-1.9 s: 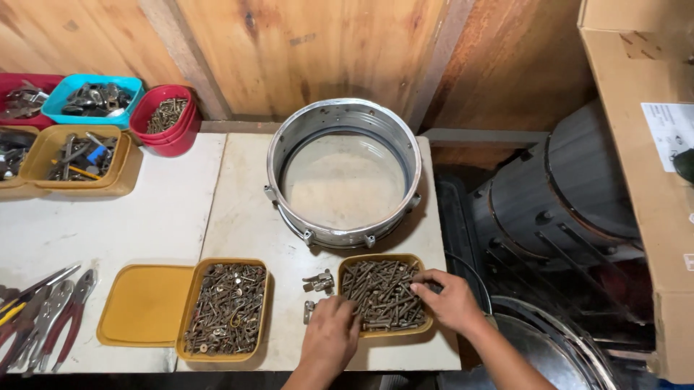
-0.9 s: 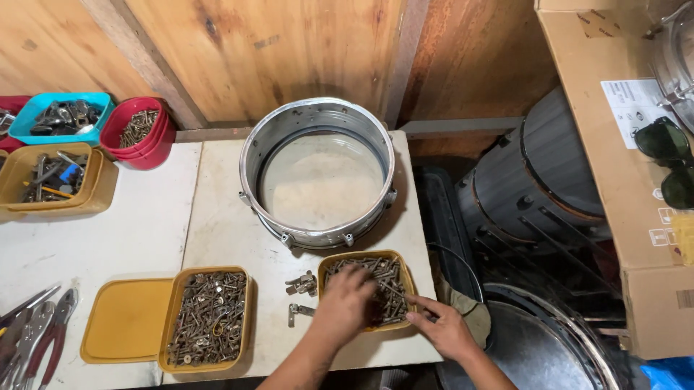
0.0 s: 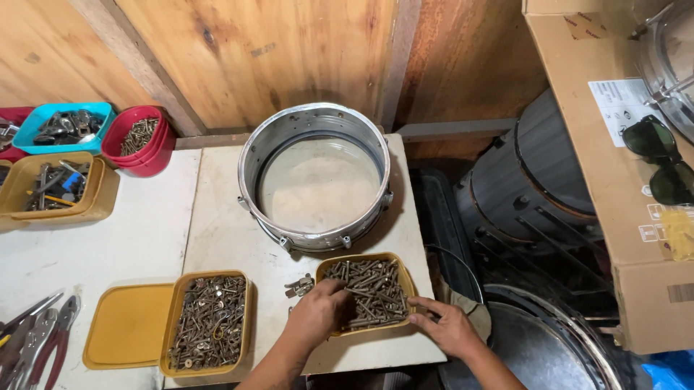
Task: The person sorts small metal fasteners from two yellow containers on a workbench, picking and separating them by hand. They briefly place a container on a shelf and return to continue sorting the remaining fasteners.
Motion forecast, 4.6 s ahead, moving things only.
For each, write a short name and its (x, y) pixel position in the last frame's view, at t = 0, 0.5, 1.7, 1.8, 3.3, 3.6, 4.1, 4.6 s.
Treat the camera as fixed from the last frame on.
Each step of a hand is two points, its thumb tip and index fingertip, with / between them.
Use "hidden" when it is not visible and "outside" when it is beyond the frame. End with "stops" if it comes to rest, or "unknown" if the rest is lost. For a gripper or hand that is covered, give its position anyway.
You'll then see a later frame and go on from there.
small metal fastener: hidden hidden hidden hidden (317, 299) (249, 275) outside hidden
left hand: (344, 318)/(351, 293) (379, 310)/(379, 278) (353, 300)/(348, 281) (364, 305)/(361, 281) (327, 299)/(325, 292) (262, 279)/(259, 276) (3, 157)/(1, 154) (350, 308)/(347, 302)

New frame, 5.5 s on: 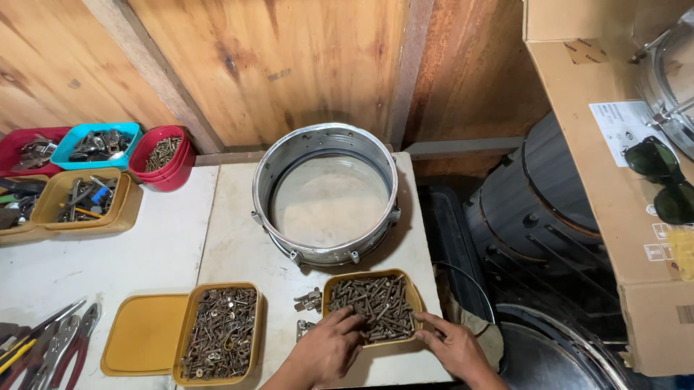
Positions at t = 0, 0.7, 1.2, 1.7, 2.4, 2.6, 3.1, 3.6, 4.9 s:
left hand: (361, 347)/(363, 333) (370, 344)/(382, 296) (370, 340)/(381, 308) (358, 321)/(360, 302) (380, 321)/(364, 275) (374, 320)/(374, 276) (376, 316)/(362, 278) (354, 299)/(363, 280) (339, 352)/(327, 326)

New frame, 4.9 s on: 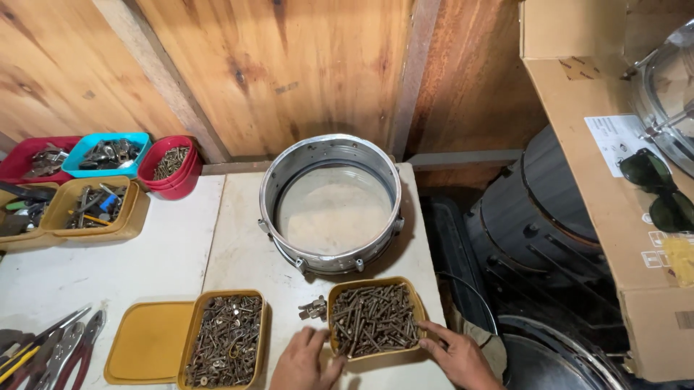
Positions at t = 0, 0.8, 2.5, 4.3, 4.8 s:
left hand: (345, 360)/(333, 334) (388, 345)/(377, 312) outside/(465, 383) unknown
right hand: (423, 340)/(417, 323) (449, 332)/(445, 327) outside unknown

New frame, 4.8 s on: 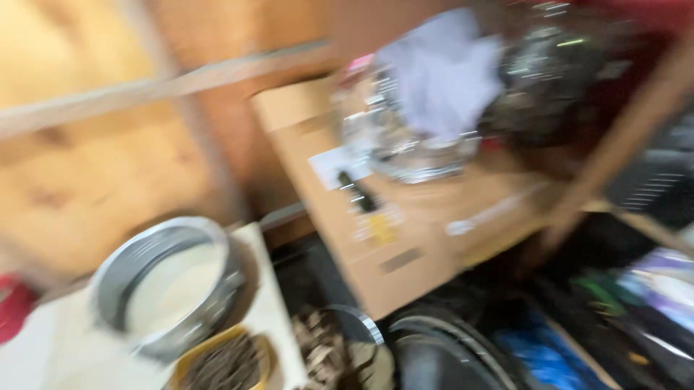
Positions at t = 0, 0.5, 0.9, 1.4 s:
yellow container of long bolts: (224, 365) (215, 369) (221, 377) (233, 385)

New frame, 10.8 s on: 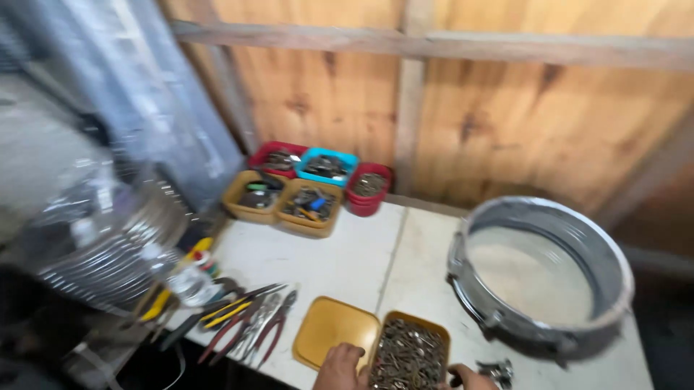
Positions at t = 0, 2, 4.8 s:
right hand: (435, 385)/(446, 370) outside outside

